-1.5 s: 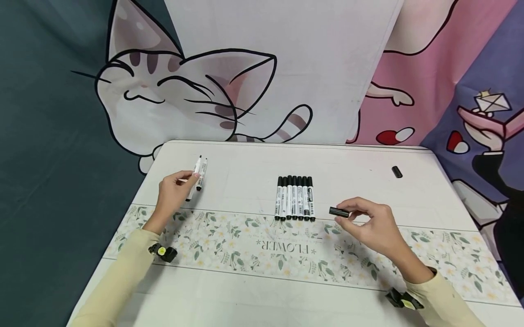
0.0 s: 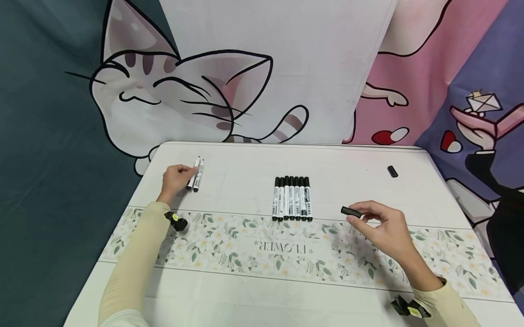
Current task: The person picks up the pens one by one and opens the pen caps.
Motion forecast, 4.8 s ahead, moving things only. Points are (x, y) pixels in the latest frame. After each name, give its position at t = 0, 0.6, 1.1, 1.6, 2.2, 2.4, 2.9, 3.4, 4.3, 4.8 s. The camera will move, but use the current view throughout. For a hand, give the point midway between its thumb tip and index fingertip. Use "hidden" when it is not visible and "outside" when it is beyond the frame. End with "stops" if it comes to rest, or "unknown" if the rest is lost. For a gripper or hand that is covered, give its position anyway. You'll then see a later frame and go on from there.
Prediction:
black pen cap: (351, 212) (350, 212) (351, 212) (356, 208) (364, 195) (367, 191) (373, 182) (388, 169) (406, 157) (401, 164)
left hand: (192, 170) (193, 172) (193, 173) (190, 170) (191, 164) (196, 164) (211, 168) (226, 180) (242, 195) (247, 200)
right hand: (350, 216) (349, 217) (350, 217) (357, 211) (365, 198) (368, 193) (378, 184) (392, 172) (408, 157) (404, 164)

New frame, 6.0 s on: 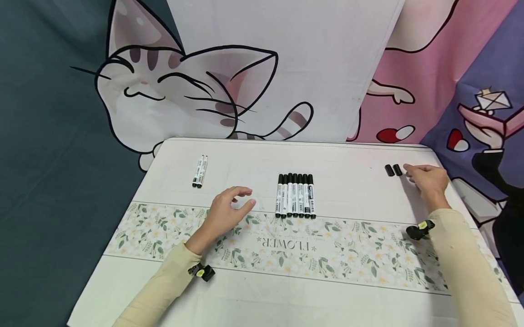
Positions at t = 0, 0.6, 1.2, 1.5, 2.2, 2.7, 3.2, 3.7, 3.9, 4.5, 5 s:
right hand: (408, 167) (414, 160) (391, 169) (379, 176) (353, 195) (335, 209) (326, 216) (326, 216) (327, 216) (327, 214) (324, 204)

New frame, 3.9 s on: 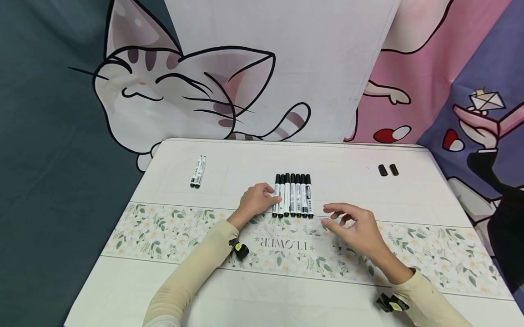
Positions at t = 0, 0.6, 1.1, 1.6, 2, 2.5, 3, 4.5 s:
white marker pen: (276, 195) (275, 195) (271, 191) (282, 195) (285, 205) (287, 212) (288, 216) (286, 222)
black pen cap: (278, 179) (276, 179) (279, 173) (297, 184) (303, 198) (306, 208) (307, 211) (304, 218)
left hand: (277, 196) (274, 195) (270, 192) (278, 199) (281, 207) (284, 214) (286, 218) (292, 225)
right hand: (324, 215) (324, 213) (321, 204) (322, 195) (315, 197) (302, 211) (301, 215) (299, 223)

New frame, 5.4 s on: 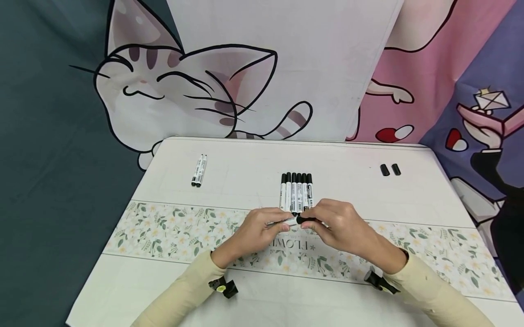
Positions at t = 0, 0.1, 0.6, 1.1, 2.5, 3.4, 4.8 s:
white marker pen: (287, 222) (286, 222) (283, 220) (273, 209) (197, 173) (188, 169) (193, 171)
black pen cap: (305, 219) (305, 219) (308, 217) (319, 210) (342, 206) (354, 210) (358, 209)
left hand: (293, 223) (293, 223) (289, 222) (277, 211) (198, 167) (187, 162) (189, 166)
right hand: (301, 224) (301, 224) (305, 221) (316, 214) (342, 210) (353, 214) (358, 212)

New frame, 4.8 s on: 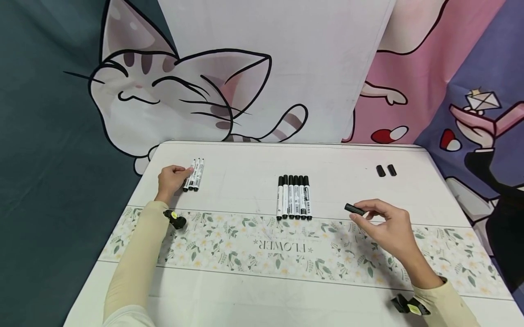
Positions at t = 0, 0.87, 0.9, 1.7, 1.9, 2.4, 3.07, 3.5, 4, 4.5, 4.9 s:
black pen cap: (355, 210) (364, 199) (364, 199) (366, 188) (368, 185) (382, 172) (407, 153) (407, 156) (401, 162) (396, 169) (395, 169)
left hand: (186, 170) (189, 157) (191, 157) (254, 178) (262, 181) (271, 186) (275, 189) stops
right hand: (354, 213) (366, 203) (366, 202) (368, 192) (369, 190) (383, 174) (408, 157) (408, 157) (404, 165) stops

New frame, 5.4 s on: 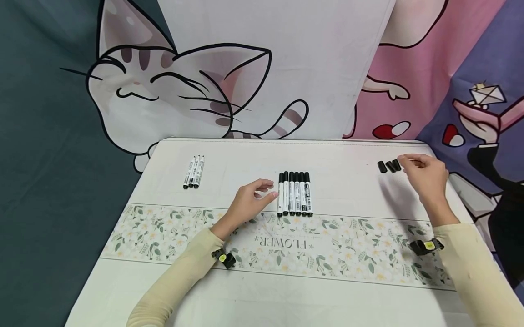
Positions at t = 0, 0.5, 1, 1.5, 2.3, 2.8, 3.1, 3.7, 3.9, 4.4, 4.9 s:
white marker pen with black cap: (280, 194) (280, 194) (280, 194) (280, 195) (279, 195) (276, 194) (270, 193) (274, 197) (278, 205) (286, 219) (288, 223)
left hand: (275, 188) (277, 189) (280, 191) (282, 193) (279, 194) (274, 194) (267, 198) (273, 199) (276, 207) (283, 221) (289, 225)
right hand: (404, 156) (382, 165) (364, 175) (346, 191) (317, 213) (312, 215) (311, 214) (313, 209) (311, 209) (303, 214) (300, 222)

